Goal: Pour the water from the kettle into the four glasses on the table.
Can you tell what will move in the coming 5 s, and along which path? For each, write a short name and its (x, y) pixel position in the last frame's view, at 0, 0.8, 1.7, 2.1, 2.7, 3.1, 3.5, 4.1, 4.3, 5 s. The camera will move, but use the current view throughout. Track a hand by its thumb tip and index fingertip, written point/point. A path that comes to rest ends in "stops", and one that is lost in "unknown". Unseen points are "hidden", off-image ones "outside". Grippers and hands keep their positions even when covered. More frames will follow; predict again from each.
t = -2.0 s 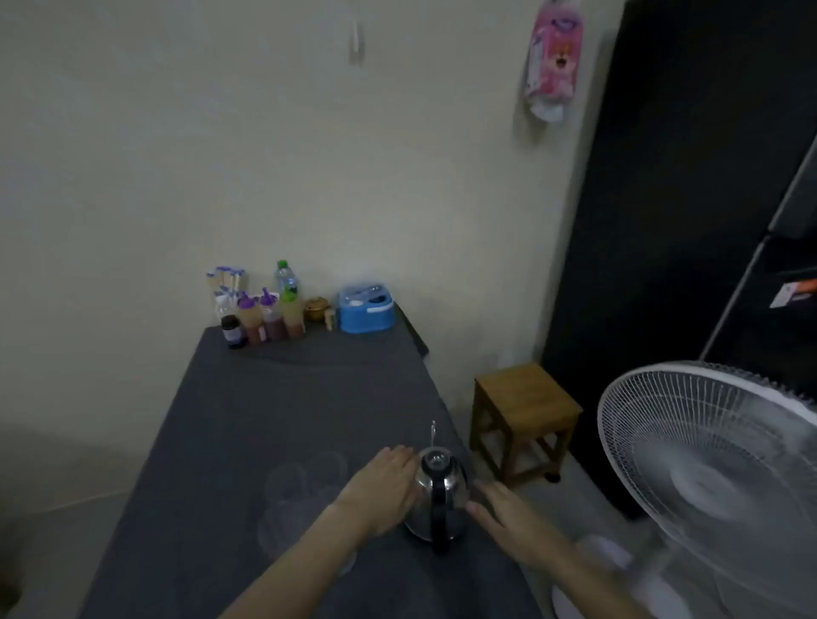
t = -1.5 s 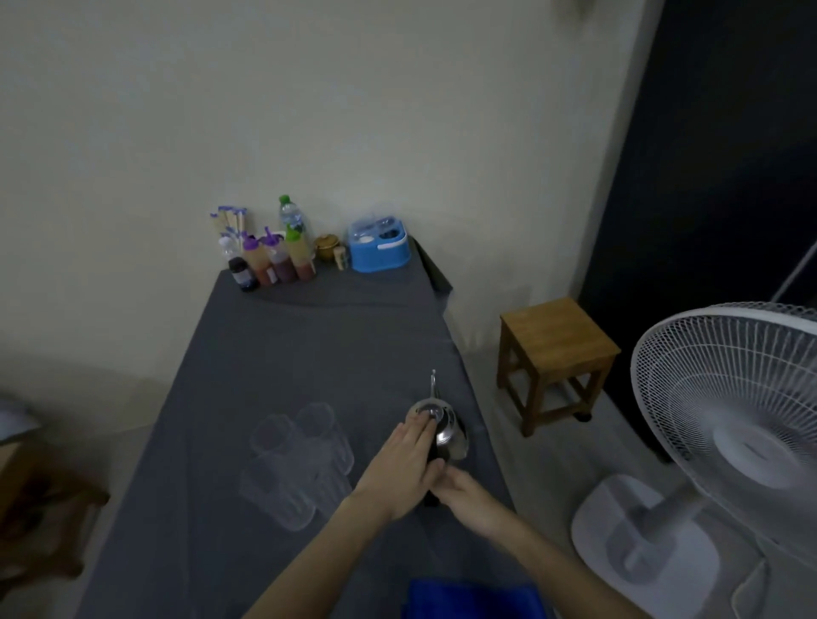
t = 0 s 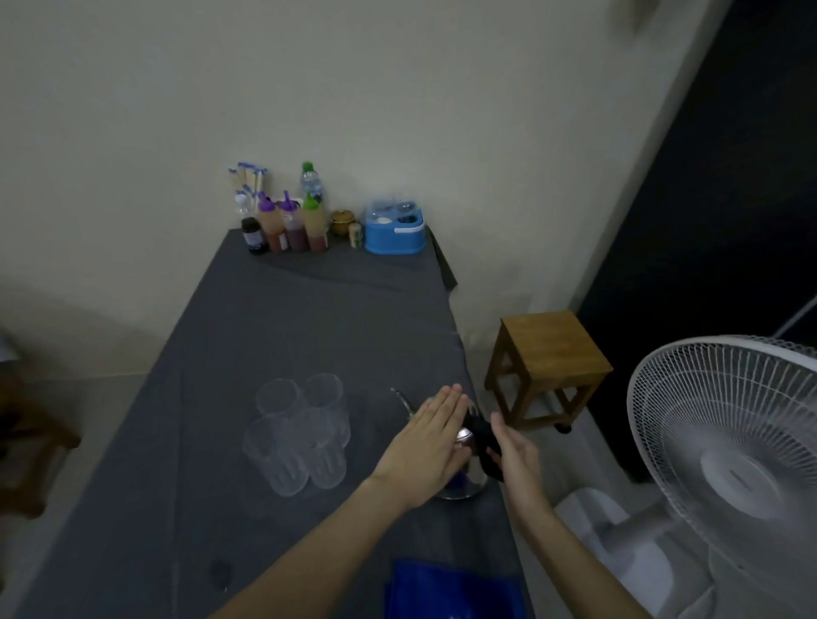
stainless steel kettle with black handle: (462, 456) (394, 473) (402, 471) (409, 461) (407, 449) (410, 446) (415, 441) (416, 432) (415, 431) (410, 447)
left hand: (467, 443)/(463, 393) (388, 451)/(377, 391) (380, 450)/(367, 386) (384, 440)/(367, 382) (373, 427)/(357, 372) (378, 418)/(358, 368) (383, 413)/(356, 366) (381, 407)/(354, 361) (382, 406)/(354, 359) (376, 420)/(362, 363)
right hand: (488, 418)/(472, 419) (422, 411)/(403, 420) (423, 396)/(403, 411) (420, 380)/(409, 403) (410, 363)/(407, 398) (409, 359)/(414, 398) (407, 352)/(424, 394) (406, 344)/(426, 384) (406, 342)/(424, 382) (414, 358)/(414, 401)

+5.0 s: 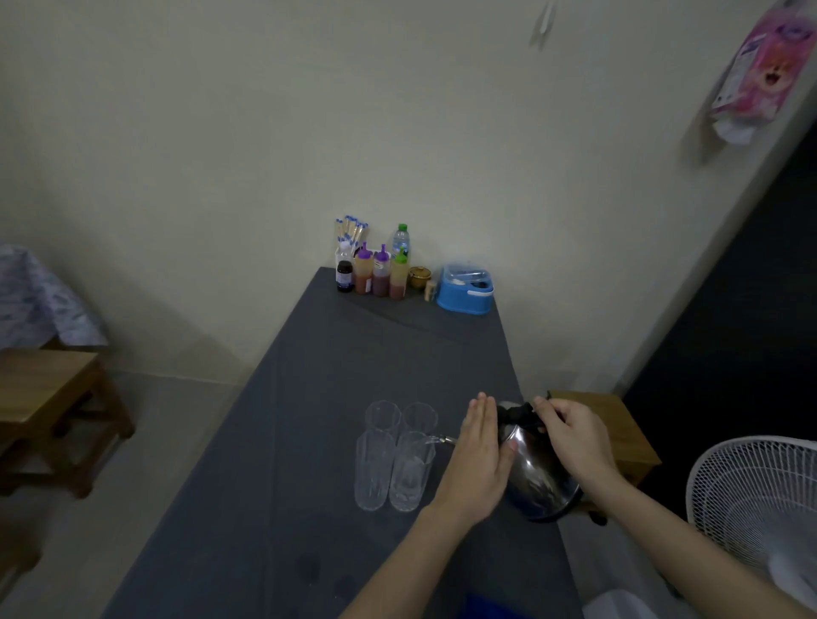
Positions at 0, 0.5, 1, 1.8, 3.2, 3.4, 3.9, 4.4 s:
stainless steel kettle with black handle: (534, 468) (530, 467) (497, 452) (494, 434) (493, 418) stops
left hand: (518, 437)/(487, 394) (522, 430)/(498, 386) (478, 421)/(453, 379) (468, 412)/(436, 372) (463, 401)/(433, 361) stops
right hand: (536, 397)/(535, 432) (547, 401)/(533, 423) (502, 382)/(493, 411) (481, 362)/(493, 396) (475, 347)/(480, 377) stops

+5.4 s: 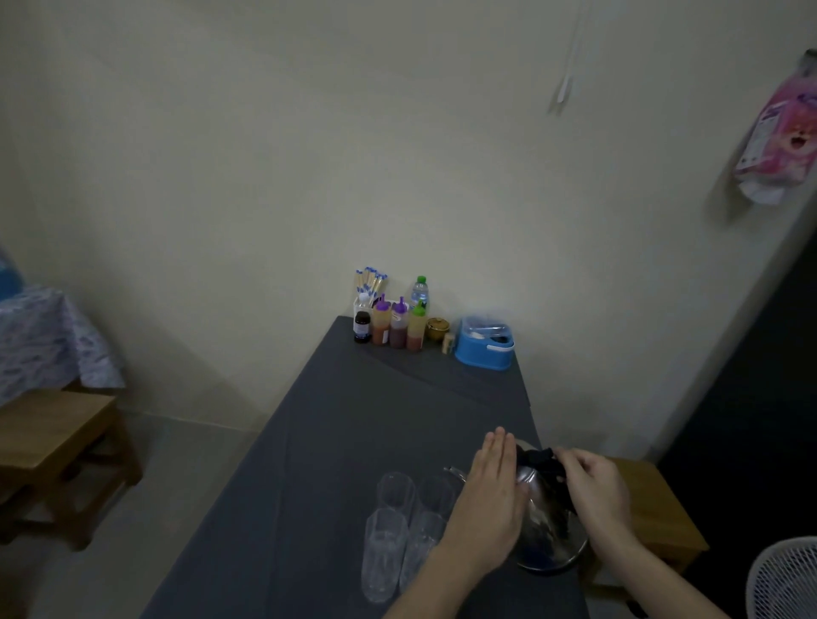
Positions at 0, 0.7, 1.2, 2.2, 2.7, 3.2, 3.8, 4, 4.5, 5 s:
stainless steel kettle with black handle: (543, 513) (536, 484) (535, 477) (527, 469) (523, 471) (538, 499) (498, 475) (494, 469) (478, 454) (467, 443)
left hand: (526, 475)/(509, 427) (510, 465)/(480, 426) (505, 463)/(473, 422) (497, 460)/(463, 421) (497, 465)/(464, 423) (512, 465)/(486, 421) (469, 451)/(439, 408) (463, 448)/(429, 409) (446, 447)/(407, 414) (439, 442)/(397, 414)
right hand: (556, 446)/(544, 464) (522, 418)/(533, 449) (515, 411)/(525, 438) (503, 406)/(511, 431) (503, 411)/(511, 437) (537, 425)/(538, 460) (486, 405)/(488, 435) (472, 400)/(477, 428) (448, 394)/(460, 418) (434, 386)/(450, 411)

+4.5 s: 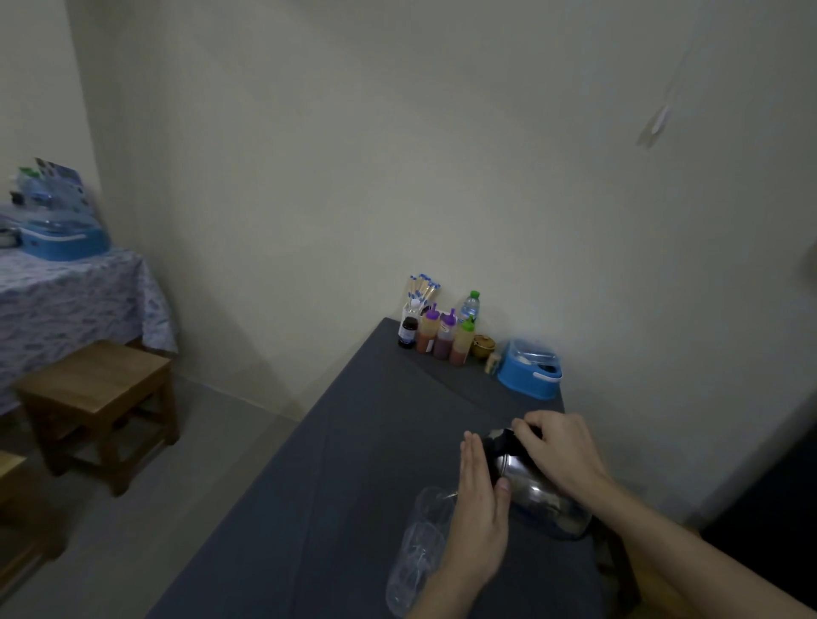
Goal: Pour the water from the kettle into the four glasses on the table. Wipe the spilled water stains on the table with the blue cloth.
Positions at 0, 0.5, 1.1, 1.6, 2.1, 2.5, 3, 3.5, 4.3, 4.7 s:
stainless steel kettle with black handle: (536, 489) (527, 475) (519, 472) (515, 471) (539, 505) (568, 582) outside outside outside outside
left hand: (506, 474)/(469, 433) (505, 469)/(459, 431) (496, 471)/(451, 432) (484, 471)/(446, 435) (517, 475)/(493, 430) (601, 541)/(573, 489) (605, 597)/(600, 553) outside outside outside
right hand: (513, 419)/(522, 447) (500, 409)/(515, 439) (485, 408)/(502, 435) (477, 409)/(497, 434) (542, 431)/(548, 468) (608, 530)/(593, 542) outside outside outside outside

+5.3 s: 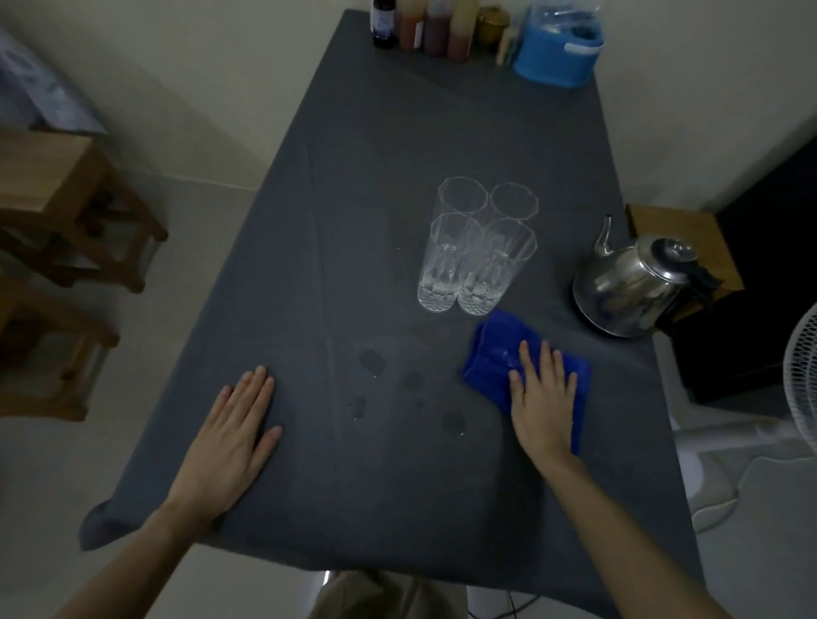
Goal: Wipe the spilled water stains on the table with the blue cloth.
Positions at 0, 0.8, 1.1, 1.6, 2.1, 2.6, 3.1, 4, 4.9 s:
blue cloth: (529, 376) (523, 417) (370, 411) (420, 429) (567, 466) (349, 417) (333, 373) (476, 405) (480, 447)
left hand: (279, 423)/(267, 377) (257, 426)/(258, 384) (254, 426)/(257, 383) (257, 425)/(260, 385) (257, 422)/(257, 386) (252, 421)/(256, 384) (258, 423)/(261, 383) stops
right hand: (514, 368)/(529, 346) (541, 426)/(538, 391) (377, 433)/(381, 384) (410, 449)/(406, 408) (566, 489)/(555, 440) (366, 451)/(347, 409) (331, 399)/(322, 367) (489, 437)/(472, 397) (479, 486)/(459, 431)

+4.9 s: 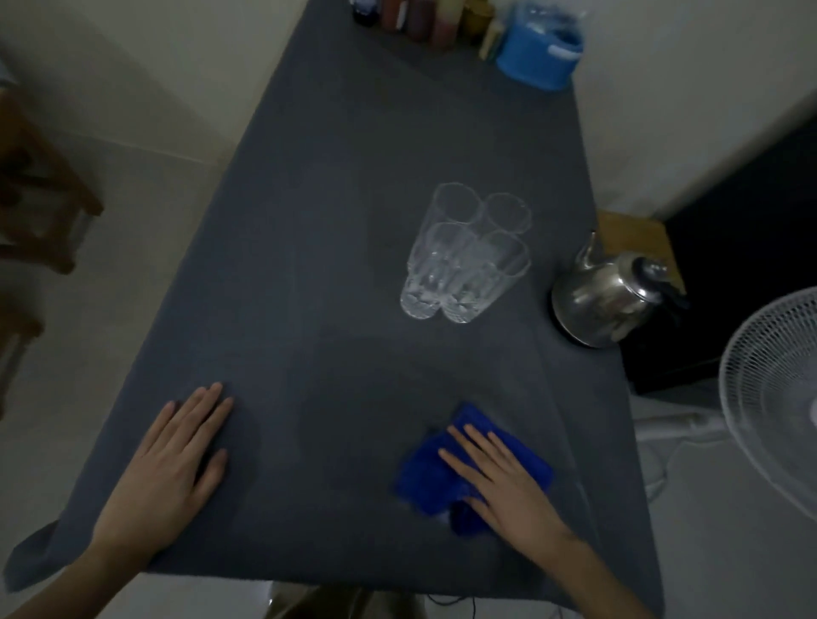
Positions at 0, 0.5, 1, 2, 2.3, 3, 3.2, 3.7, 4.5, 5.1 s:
blue cloth: (472, 468) (507, 463) (300, 431) (471, 491) (306, 445) (529, 504) (570, 499) (344, 433) (568, 504) (362, 385)
right hand: (460, 497)/(442, 443) (490, 491)/(471, 438) (264, 457)/(259, 409) (462, 528)/(429, 474) (281, 471)/(259, 426) (536, 543)/(495, 475) (567, 535)/(540, 465) (317, 461)/(312, 411) (552, 515)/(539, 467) (345, 406)/(322, 369)

